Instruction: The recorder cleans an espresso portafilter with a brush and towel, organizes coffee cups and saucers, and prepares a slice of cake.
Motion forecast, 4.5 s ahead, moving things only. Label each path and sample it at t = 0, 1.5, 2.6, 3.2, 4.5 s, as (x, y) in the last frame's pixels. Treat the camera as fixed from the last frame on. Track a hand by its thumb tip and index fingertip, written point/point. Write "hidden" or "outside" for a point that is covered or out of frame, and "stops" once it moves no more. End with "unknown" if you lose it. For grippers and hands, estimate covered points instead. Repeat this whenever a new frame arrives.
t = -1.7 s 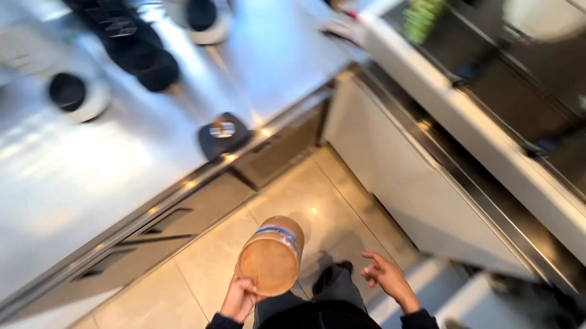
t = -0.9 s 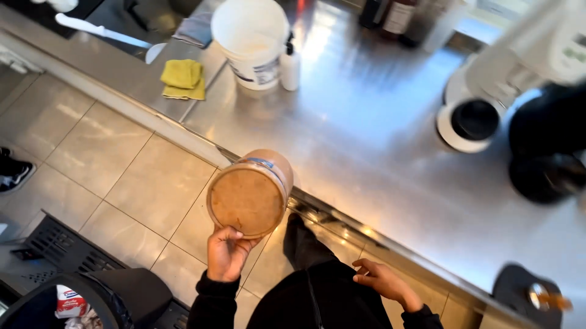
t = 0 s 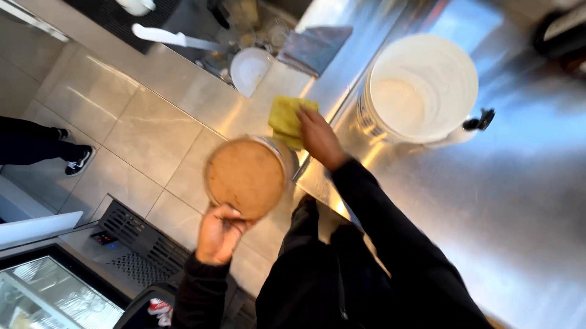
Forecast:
tall brown cylindrical container: (249, 176) (220, 128) stops
yellow cleaning cloth: (290, 121) (492, 230) (471, 232) (342, 127) (361, 212)
white plastic bucket: (417, 91) outside outside stops
white spray bottle with black nozzle: (458, 133) (458, 133) (441, 132) (319, 176) (260, 190)
left hand: (235, 214)/(236, 181) outside (439, 152)/(444, 115) (332, 194)/(319, 161) (265, 212)/(256, 169)
right hand: (303, 126)/(298, 110) (471, 226)/(501, 216) (455, 226)/(478, 217) (341, 146)/(338, 121) (338, 211)/(358, 197)

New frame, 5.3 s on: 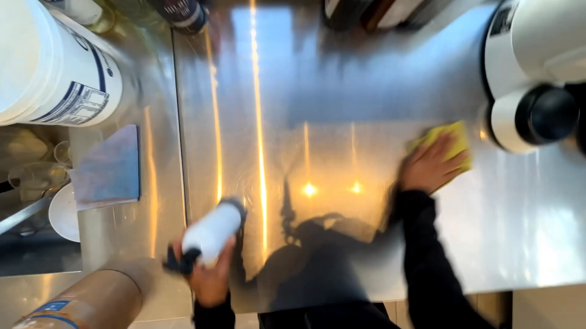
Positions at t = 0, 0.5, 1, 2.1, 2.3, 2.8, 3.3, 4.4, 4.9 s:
yellow cleaning cloth: (446, 149) (370, 209) (374, 74) (456, 256) (566, 222) (510, 262) outside outside outside
white spray bottle with black nozzle: (209, 236) outside outside outside outside hidden hidden hidden hidden
left hand: (232, 240)/(196, 228) (257, 17)/outside (262, 123)/(238, 119) (291, 290)/(284, 272) (305, 300)/(299, 284) (454, 327)/(450, 313) (498, 302)/(484, 295) outside outside
right hand: (426, 141)/(450, 130) (360, 231)/(360, 200) (355, 80)/(374, 59) (445, 264)/(458, 243) (536, 216)/(552, 210) (498, 278)/(505, 252) outside outside outside

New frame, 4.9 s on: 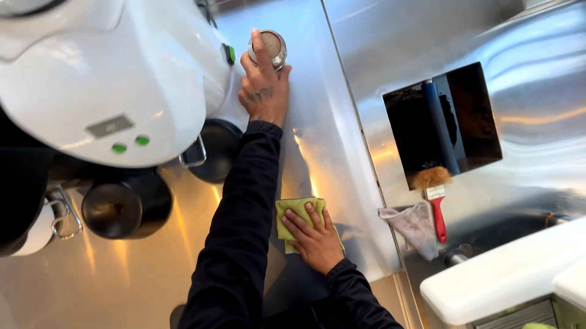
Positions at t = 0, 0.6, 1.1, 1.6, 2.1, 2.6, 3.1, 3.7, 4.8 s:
yellow cleaning cloth: (304, 222) (262, 24) (442, 53) outside outside outside (515, 62) (585, 15) (405, 85)
steel cocoa shaker with mesh top: (266, 51) (302, 176) (284, 19) (268, 11) (274, 27) (270, 36) (265, 40) (267, 46) (267, 37)
left hand: (294, 72)/(255, 33) (328, 183)/(277, 148) (310, 43)/outside (291, 27)/outside (296, 36)/(253, 4) (295, 39)/(250, 15) (288, 44)/(244, 17) (288, 52)/(249, 26) (291, 44)/(245, 18)
right hand: (291, 240)/(284, 215) (251, 48)/(243, 22) (417, 67)/(431, 48) outside outside outside (530, 55)/(528, 50) (546, 23)/(570, 8) (411, 101)/(395, 91)

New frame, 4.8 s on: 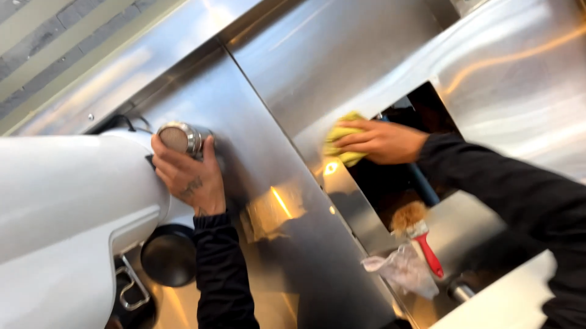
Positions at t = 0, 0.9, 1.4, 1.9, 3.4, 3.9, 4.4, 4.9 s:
yellow cleaning cloth: (346, 139) (349, 176) outside outside outside stops
portafilter with black handle: hidden hidden hidden outside outside outside outside (421, 156)
left hand: (213, 136)/(152, 136) outside outside outside outside outside outside (348, 285)/(349, 267)
right hand: (361, 147)/(340, 143) (334, 194)/(334, 173) outside outside outside outside outside (410, 194)/(433, 182)

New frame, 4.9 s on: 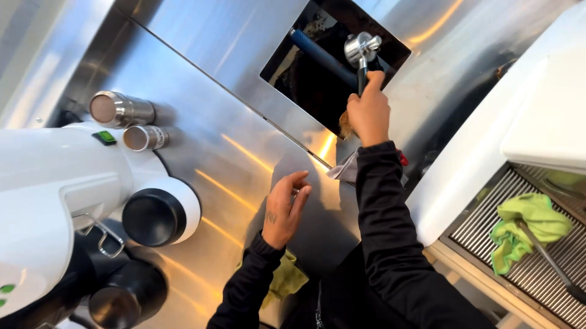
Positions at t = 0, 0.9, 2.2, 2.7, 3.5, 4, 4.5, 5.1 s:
portafilter with black handle: (363, 62) (376, 78) (309, 92) (335, 47) (330, 44) (320, 56) (319, 53) (290, 73)
red-handled brush: (348, 126) (348, 126) (331, 94) (367, 63) (362, 36) (346, 60) (373, 55) (357, 52)
left hand: (307, 187)/(304, 172) (368, 98)/(372, 100) (307, 126)/(288, 130) (332, 71)/(311, 71) (328, 66)/(307, 73) (319, 81)/(303, 94) (322, 75)/(303, 80) (301, 99)/(290, 114)
right hand: (355, 96)/(370, 76) (377, 110)/(377, 104) (348, 102)/(352, 101) (378, 70)/(383, 70) (382, 45)/(382, 47) (363, 69)/(366, 67) (372, 61)/(382, 65) (368, 75)/(371, 73)

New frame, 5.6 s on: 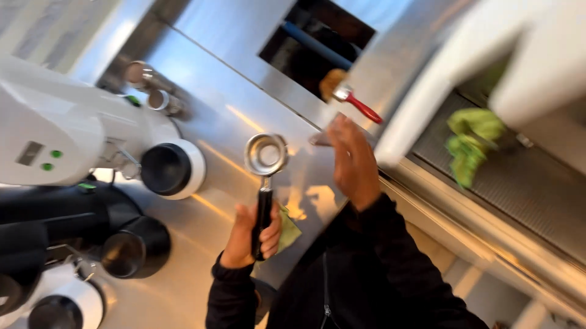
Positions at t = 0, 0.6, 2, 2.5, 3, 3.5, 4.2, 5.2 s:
portafilter with black handle: (266, 183) (319, 269) (375, 324) (450, 294) (552, 239) (560, 251) (558, 266) (558, 266)
left hand: (237, 205)/(275, 215) (290, 290)/(319, 298) outside outside/(432, 321) (392, 296)/(387, 294) (395, 293)/(388, 286) outside/(487, 327) outside
right hand: (346, 146)/(344, 128) outside outside (420, 311)/(404, 292) (549, 224)/(538, 227) (570, 227)/(559, 233) outside outside

